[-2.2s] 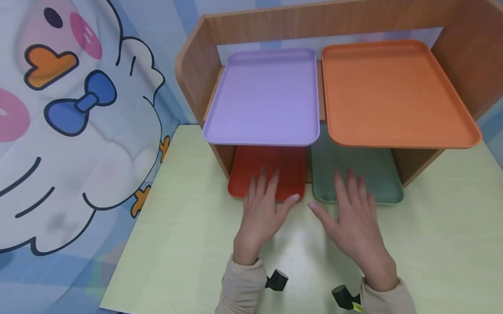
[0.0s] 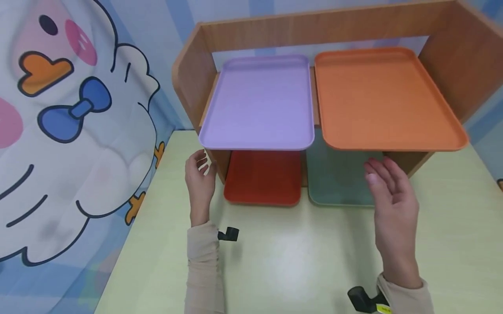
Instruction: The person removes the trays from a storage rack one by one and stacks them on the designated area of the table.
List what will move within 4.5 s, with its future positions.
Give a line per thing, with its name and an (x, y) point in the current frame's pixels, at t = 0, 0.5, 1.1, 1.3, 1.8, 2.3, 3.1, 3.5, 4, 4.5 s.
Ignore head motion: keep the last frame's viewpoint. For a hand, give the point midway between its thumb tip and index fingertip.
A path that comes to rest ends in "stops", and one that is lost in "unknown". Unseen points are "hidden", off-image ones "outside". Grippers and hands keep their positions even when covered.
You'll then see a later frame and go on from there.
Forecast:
orange tray: (380, 97) (380, 97) (380, 97) (380, 97) (380, 96) (380, 98) (385, 104) (384, 109) (383, 113) (383, 115)
right hand: (366, 166) (374, 159) (377, 150) (379, 148) (382, 143) (383, 144) (389, 156) (393, 163) (397, 169) (401, 172)

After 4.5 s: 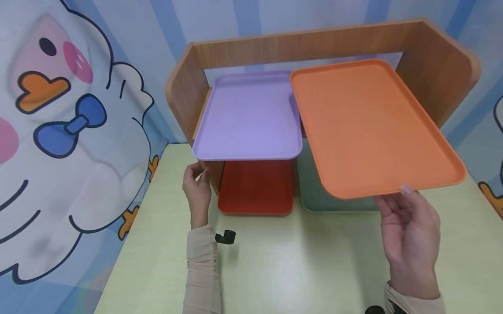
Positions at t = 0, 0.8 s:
orange tray: (365, 124) (359, 132)

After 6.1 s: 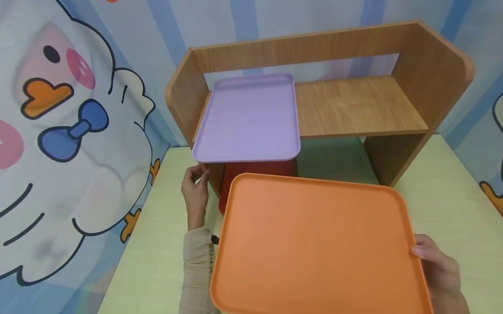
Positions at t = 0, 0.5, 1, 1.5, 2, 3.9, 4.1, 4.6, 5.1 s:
orange tray: hidden (319, 246) (320, 250) (315, 257) (306, 261) hidden (296, 268) stops

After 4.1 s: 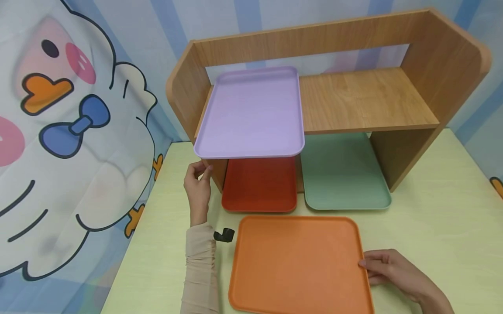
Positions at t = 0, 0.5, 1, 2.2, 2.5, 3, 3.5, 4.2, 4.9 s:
right hand: (350, 258) (349, 257) (348, 258) (350, 243) (354, 228) (350, 214) (340, 201) (325, 184) (300, 173)

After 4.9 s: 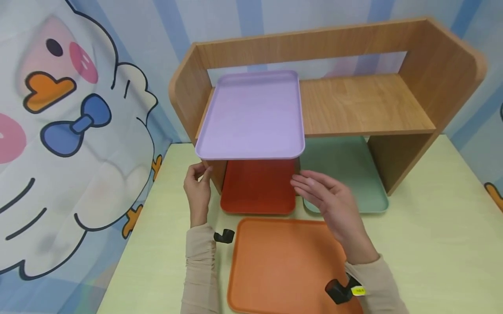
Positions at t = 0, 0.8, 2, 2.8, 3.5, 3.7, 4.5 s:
purple tray: (254, 113) (254, 113) (255, 114) (256, 115) (262, 124) (268, 125) (274, 136)
right hand: (300, 175) (280, 160) (274, 153) (275, 152) (293, 162) (299, 165) (321, 178)

